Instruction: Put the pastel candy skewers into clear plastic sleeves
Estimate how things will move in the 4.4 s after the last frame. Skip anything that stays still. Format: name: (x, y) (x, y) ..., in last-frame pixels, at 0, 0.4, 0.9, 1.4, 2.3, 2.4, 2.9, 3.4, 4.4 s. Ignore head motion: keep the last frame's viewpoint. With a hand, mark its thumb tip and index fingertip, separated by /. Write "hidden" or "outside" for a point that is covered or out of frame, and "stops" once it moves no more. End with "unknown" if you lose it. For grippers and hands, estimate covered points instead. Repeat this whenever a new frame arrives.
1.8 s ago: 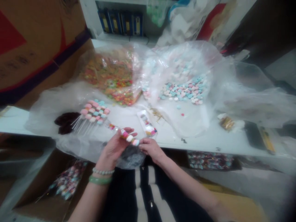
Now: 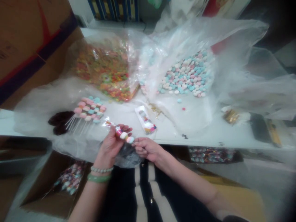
pastel candy skewer: (125, 136) (128, 134) (136, 130) (144, 125) (138, 128) (140, 128) (138, 129) (135, 130) (135, 129)
clear printed plastic sleeve: (116, 129) (120, 128) hidden hidden (126, 119) (127, 120) (132, 120) (126, 120) (126, 122)

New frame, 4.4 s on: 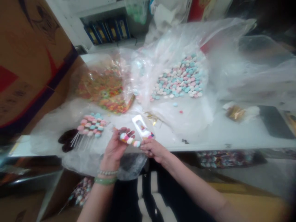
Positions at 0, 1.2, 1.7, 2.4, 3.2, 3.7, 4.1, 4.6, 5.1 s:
pastel candy skewer: (130, 141) (128, 141) (127, 139) (128, 139) (129, 140) (129, 139) (129, 137) (125, 140) (124, 140)
left hand: (118, 127)/(124, 129) (122, 131)/(127, 136) (119, 131)/(129, 134) (118, 133)/(122, 133) (124, 133)/(129, 133) (124, 132)/(125, 133) (127, 132)/(128, 133) (118, 130)/(120, 131) (120, 131)/(121, 131)
right hand: (140, 149)/(141, 148) (137, 147)/(135, 151) (134, 147)/(134, 148) (136, 146)/(138, 147) (134, 146)/(132, 149) (136, 145)/(136, 149) (133, 144)/(136, 146) (136, 148)/(137, 149) (132, 150)/(132, 150)

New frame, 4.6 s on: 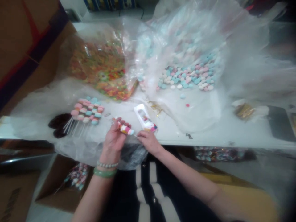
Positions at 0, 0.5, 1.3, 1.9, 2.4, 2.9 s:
left hand: (119, 119)/(120, 119) (121, 120)/(122, 120) (121, 121)/(124, 125) (114, 120)/(118, 120) (123, 119)/(127, 123) (132, 131)/(131, 128)

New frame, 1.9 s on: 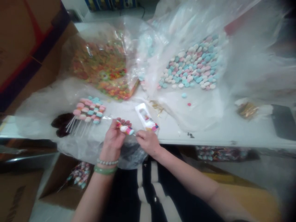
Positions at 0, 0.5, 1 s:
pastel candy skewer: (126, 129) (127, 124) (126, 123)
clear printed plastic sleeve: (121, 126) (123, 121) (123, 121)
left hand: (115, 119)/(118, 120) (124, 119)/(128, 123) (132, 130)/(132, 127)

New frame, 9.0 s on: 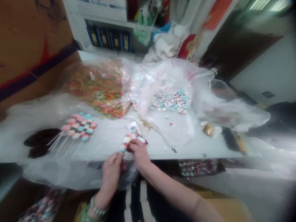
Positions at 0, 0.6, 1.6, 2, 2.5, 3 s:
pastel candy skewer: (126, 144) (122, 137) (127, 136) (133, 139) (129, 142) (134, 141)
clear printed plastic sleeve: (127, 141) (123, 134) (127, 134) (134, 136) (129, 139) (135, 138)
gold twist tie: hidden (153, 127) (139, 149) (138, 154) (130, 155) (132, 152)
left hand: (124, 153)/(124, 159) (122, 147)/(121, 153) (131, 149)/(131, 151) (134, 152)/(132, 156) (132, 153)/(129, 158) (134, 152)/(131, 158)
right hand: (128, 144)/(129, 143) (156, 133)/(153, 136) (140, 149)/(140, 147) (139, 156)/(139, 155) (135, 157)/(132, 155) (134, 155)/(126, 154)

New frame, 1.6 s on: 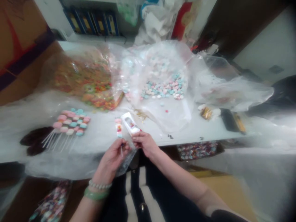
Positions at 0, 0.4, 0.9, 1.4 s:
pastel candy skewer: (119, 128) (124, 130) (121, 133) (127, 132)
clear printed plastic sleeve: (119, 126) (124, 128) (121, 131) (127, 129)
gold twist tie: (132, 139) (131, 144) (122, 145) (125, 143)
left hand: (124, 140)/(123, 142) (126, 142)/(125, 147) (125, 144)/(122, 148) (127, 143)/(125, 149)
right hand: (132, 139)/(133, 138) (131, 146)/(132, 145) (127, 148)/(124, 146) (128, 145)/(120, 145)

